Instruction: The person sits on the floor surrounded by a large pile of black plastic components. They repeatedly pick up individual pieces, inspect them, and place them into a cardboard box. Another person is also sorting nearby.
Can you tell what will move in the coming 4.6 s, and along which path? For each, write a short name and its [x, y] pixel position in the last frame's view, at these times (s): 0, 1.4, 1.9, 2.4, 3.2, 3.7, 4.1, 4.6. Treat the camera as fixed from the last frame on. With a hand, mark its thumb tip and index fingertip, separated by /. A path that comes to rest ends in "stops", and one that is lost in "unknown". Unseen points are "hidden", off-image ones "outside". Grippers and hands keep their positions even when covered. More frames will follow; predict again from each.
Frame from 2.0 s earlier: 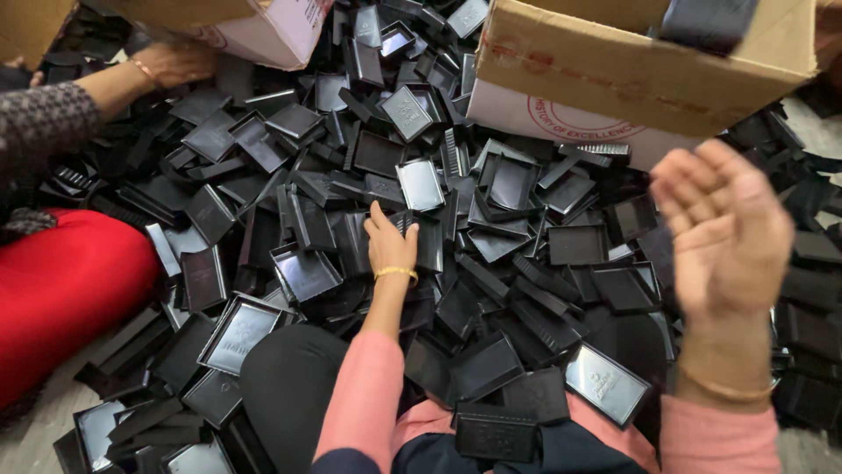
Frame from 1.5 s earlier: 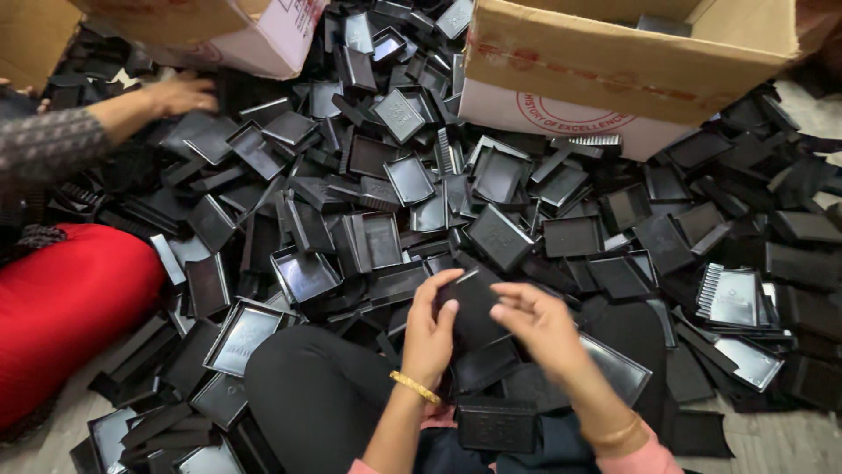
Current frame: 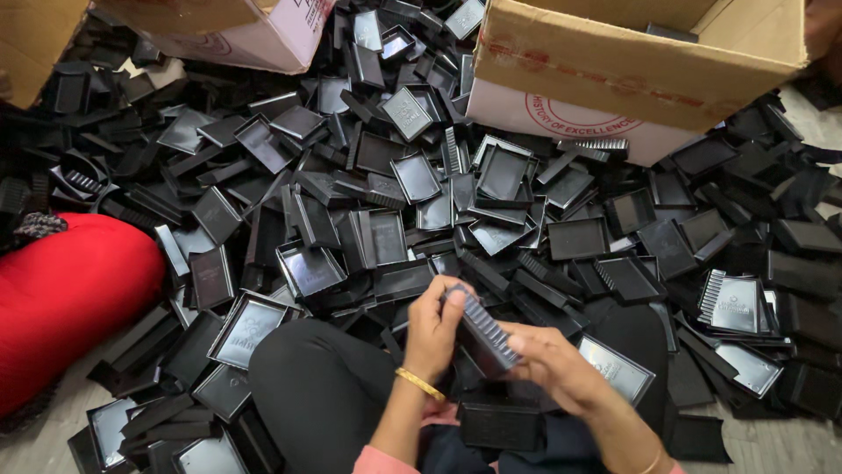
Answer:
black ribbed plastic case half: hidden [402, 240] [462, 286] [482, 293] [481, 326] [636, 61] hidden hidden
black plastic case half: hidden [500, 276] [514, 263] [491, 290] [487, 321] [639, 53] hidden hidden
black ribbed plastic case half: hidden hidden hidden hidden hidden hidden [402, 228] [432, 268]
left hand: [453, 289]/[460, 291] [427, 235]/[409, 213] [423, 238]/[461, 235] [449, 249]/[482, 244] [463, 288]/[438, 306] [395, 240]/[389, 250] [387, 223]/[369, 208] [426, 267]/[423, 241]
right hand: [506, 344]/[484, 326] [485, 304]/[494, 270] [535, 264]/[534, 243] [488, 308]/[499, 259] [490, 335]/[490, 312] [609, 194]/[589, 185] [458, 291]/[429, 273] [453, 287]/[462, 253]

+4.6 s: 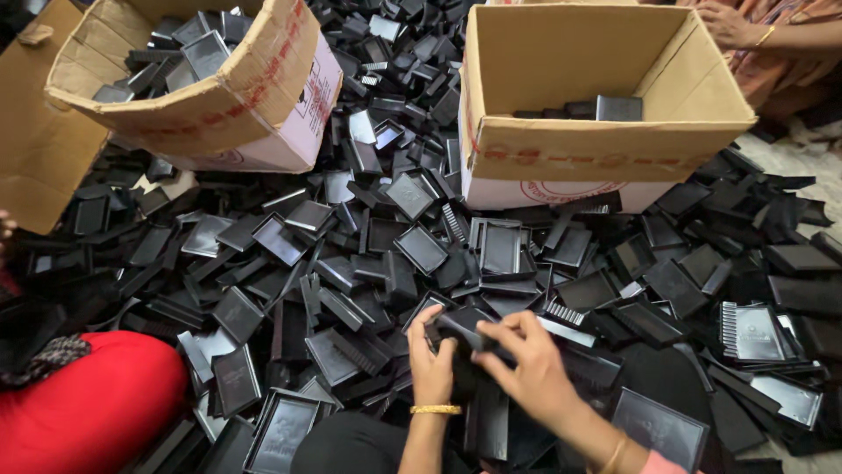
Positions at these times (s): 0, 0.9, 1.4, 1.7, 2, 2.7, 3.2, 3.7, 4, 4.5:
black ribbed plastic case half: [451, 337] [456, 346] [479, 373] [473, 368] [549, 169] hidden hidden hidden hidden hidden
black plastic case half: [474, 327] [487, 319] [487, 366] [479, 361] [548, 165] hidden hidden hidden hidden hidden
black plastic case half: hidden hidden hidden hidden hidden [505, 325] [524, 362] hidden hidden hidden
black ribbed plastic case half: hidden hidden hidden hidden hidden hidden hidden [462, 325] [475, 335] [486, 337]
black plastic case half: hidden hidden hidden hidden hidden hidden [590, 338] [575, 308] [496, 326] [494, 337]
left hand: [446, 336]/[439, 311] [416, 316]/[452, 306] [441, 316]/[460, 330] [427, 320]/[433, 338] [362, 292]/[333, 294] [481, 325]/[482, 310] [486, 319]/[473, 322] [441, 301]/[449, 274] [444, 301]/[471, 281] [459, 306]/[483, 300]
right hand: [479, 354]/[483, 319] [482, 364]/[493, 302] [485, 379]/[473, 362] [484, 398]/[491, 372] [565, 234]/[553, 225] [589, 320]/[595, 301] [597, 358]/[599, 326] [572, 348]/[588, 318] [494, 363]/[514, 313] [494, 370]/[496, 336]

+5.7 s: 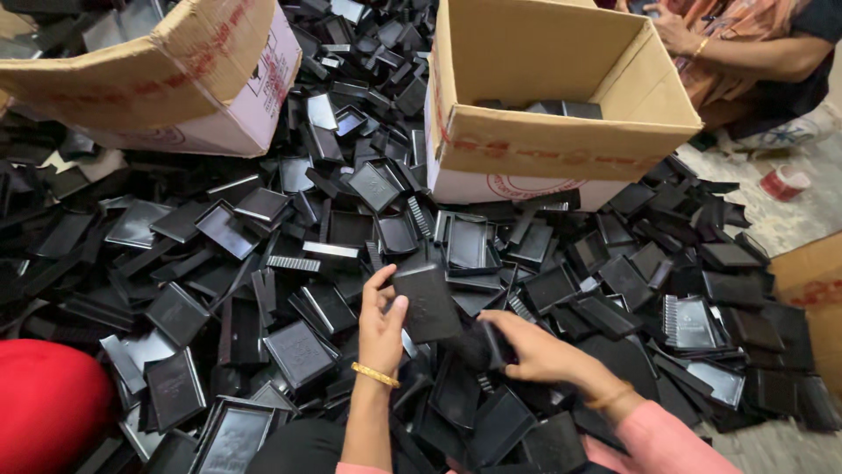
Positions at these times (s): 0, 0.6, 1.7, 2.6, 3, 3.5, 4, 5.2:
black ribbed plastic case half: [426, 303] [455, 326] [526, 157] hidden hidden hidden hidden hidden
black plastic case half: [489, 345] [465, 326] [529, 152] hidden hidden hidden hidden hidden
black ribbed plastic case half: hidden hidden hidden [399, 338] [404, 339] [415, 333] [429, 350] hidden
black plastic case half: hidden hidden hidden [503, 265] [425, 315] [420, 326] [431, 341] hidden
left hand: [406, 298]/[396, 270] [437, 307]/[448, 285] [456, 330]/[452, 334] [370, 318]/[390, 302] [375, 303]/[389, 288] [382, 305]/[399, 291] [369, 311]/[382, 329] [402, 326]/[368, 302]
right hand: [510, 365]/[480, 315] [460, 350]/[470, 311] [547, 202]/[541, 202] [484, 288]/[491, 222] [436, 345]/[448, 316] [432, 368]/[434, 327] [440, 375]/[447, 348] [472, 318]/[473, 257]

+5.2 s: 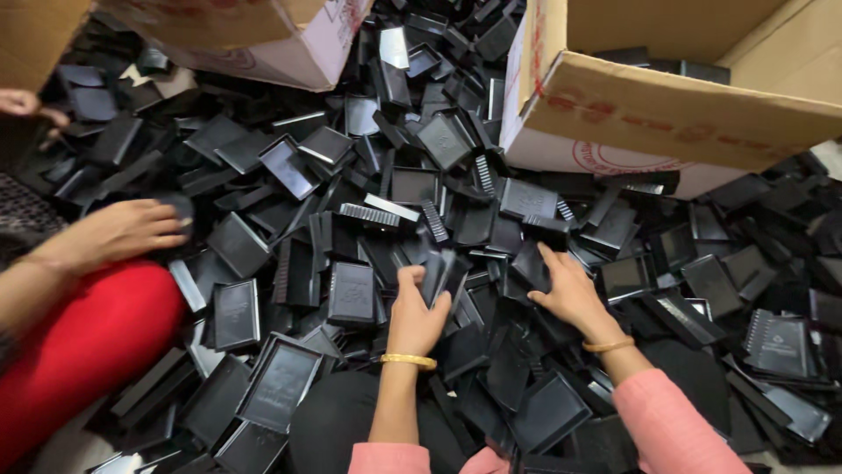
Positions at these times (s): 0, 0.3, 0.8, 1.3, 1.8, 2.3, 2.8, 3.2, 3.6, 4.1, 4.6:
black ribbed plastic case half: hidden hidden [546, 309] [516, 324] [513, 360] [506, 360] hidden hidden hidden hidden hidden
black plastic case half: [533, 265] [586, 272] [618, 292] [534, 319] [522, 359] [512, 355] hidden hidden hidden hidden hidden
black ribbed plastic case half: hidden hidden hidden hidden hidden hidden hidden [492, 315] [481, 316] [512, 323] [494, 340]
black plastic case half: hidden hidden hidden hidden [546, 311] [546, 311] [546, 311] [569, 332] [522, 324] [532, 324] [511, 332]
left hand: [452, 290]/[421, 260] [507, 278]/[507, 263] [554, 339]/[549, 291] [487, 288]/[517, 275] [495, 297]/[523, 305] [458, 289]/[475, 321] [492, 347]/[477, 324] [489, 312]/[492, 271] [455, 278]/[482, 264] [485, 293]/[512, 277] [484, 286]/[454, 307]
right hand: [524, 293]/[537, 231] [580, 274]/[591, 245] [612, 327]/[622, 268] [527, 356]/[551, 301] [523, 376]/[520, 331] [508, 392]/[526, 364] [565, 330]/[536, 294] [572, 322]/[584, 289] [504, 372]/[529, 305] [512, 365]/[535, 304] [513, 370]/[515, 336]

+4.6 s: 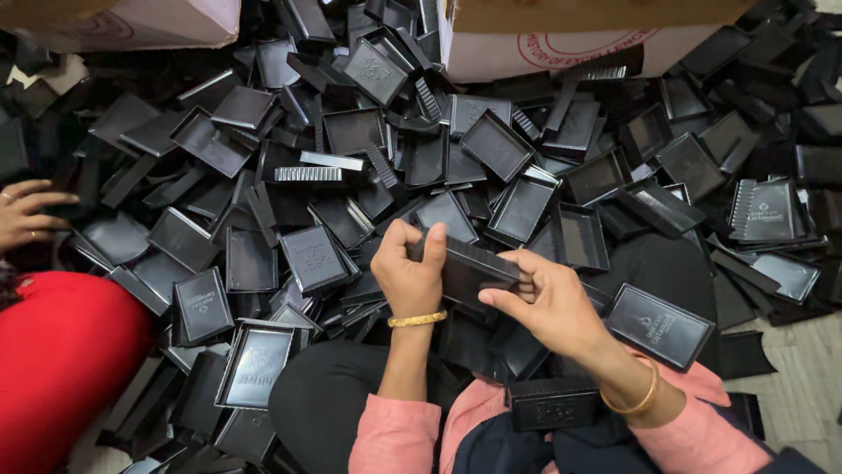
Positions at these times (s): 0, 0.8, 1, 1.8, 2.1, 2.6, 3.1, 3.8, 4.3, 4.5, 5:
black ribbed plastic case half: [313, 258] [367, 246] [408, 248] [440, 259] [425, 250] [443, 255] [446, 286] hidden hidden hidden hidden
black plastic case half: [446, 219] [440, 223] [469, 225] [464, 265] [469, 249] [455, 249] [452, 277] hidden hidden hidden hidden
black plastic case half: hidden hidden hidden hidden hidden hidden hidden [472, 237] [571, 237] [569, 220] [477, 253]
black ribbed plastic case half: hidden hidden hidden hidden hidden hidden hidden hidden hidden [451, 239] [460, 270]
left hand: [441, 223]/[419, 250] [353, 243]/[339, 206] [382, 255]/[363, 210] [434, 238]/[432, 210] [389, 232]/[410, 199] [411, 239]/[433, 211] [387, 242]/[404, 254] [353, 236]/[319, 213] [479, 273]/[457, 245] [459, 266]/[442, 221] [428, 248]/[439, 219]
right hand: [488, 298]/[487, 264] [437, 258]/[452, 209] [477, 259]/[487, 208] [470, 304]/[481, 284] [483, 304]/[483, 247] [461, 297]/[461, 250] [464, 310]/[470, 283] [478, 257]/[477, 214] [563, 271]/[583, 230] [554, 263]/[571, 212] [482, 297]/[478, 237]

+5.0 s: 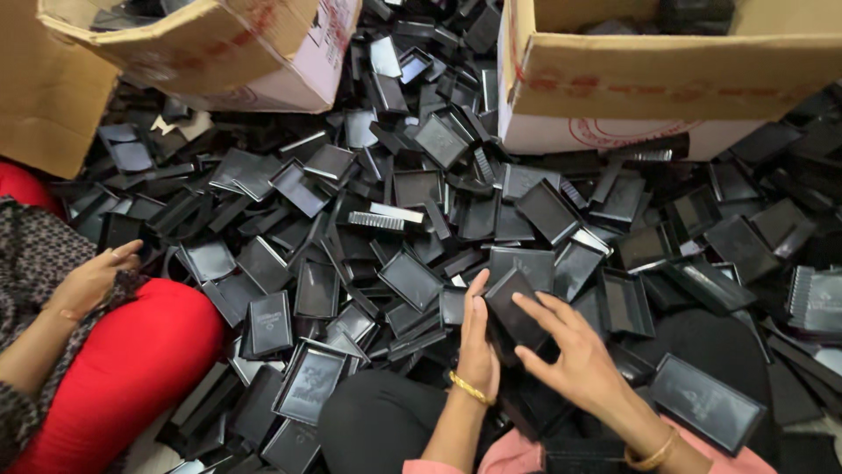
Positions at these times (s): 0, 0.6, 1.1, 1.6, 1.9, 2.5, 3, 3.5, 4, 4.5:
black plastic case half: [518, 309] [501, 322] [498, 348] hidden hidden hidden hidden hidden hidden hidden
black ribbed plastic case half: [501, 324] [492, 328] [493, 358] hidden hidden hidden hidden hidden hidden hidden
black ribbed plastic case half: hidden hidden hidden [498, 357] [439, 335] [459, 335] [459, 341] [457, 369] hidden hidden
black plastic case half: [522, 266] [522, 266] [522, 266] [522, 266] [527, 265] [474, 327] [465, 336] [462, 360] hidden hidden
black ribbed plastic case half: hidden hidden hidden hidden hidden hidden hidden hidden [347, 339] [480, 324]
black plastic case half: hidden hidden [471, 307] [471, 307] [471, 307] [471, 307] [471, 307] [471, 307] [469, 306] [522, 318]
left hand: [473, 299]/[485, 274] [461, 301]/[482, 278] [448, 301]/[448, 320] [490, 360]/[472, 332] [412, 317]/[434, 307] [432, 315]/[442, 283] [424, 318]/[442, 294] [395, 322]/[424, 334] [318, 325]/[307, 316] [492, 330]/[478, 280]
right hand: [521, 352]/[521, 294] [507, 367]/[507, 308] [506, 377]/[518, 351] [526, 289]/[521, 248] [525, 299]/[536, 257] [480, 359]/[479, 317] [479, 364]/[469, 320] [490, 388]/[500, 362] [469, 332]/[454, 275] [518, 330]/[526, 275]

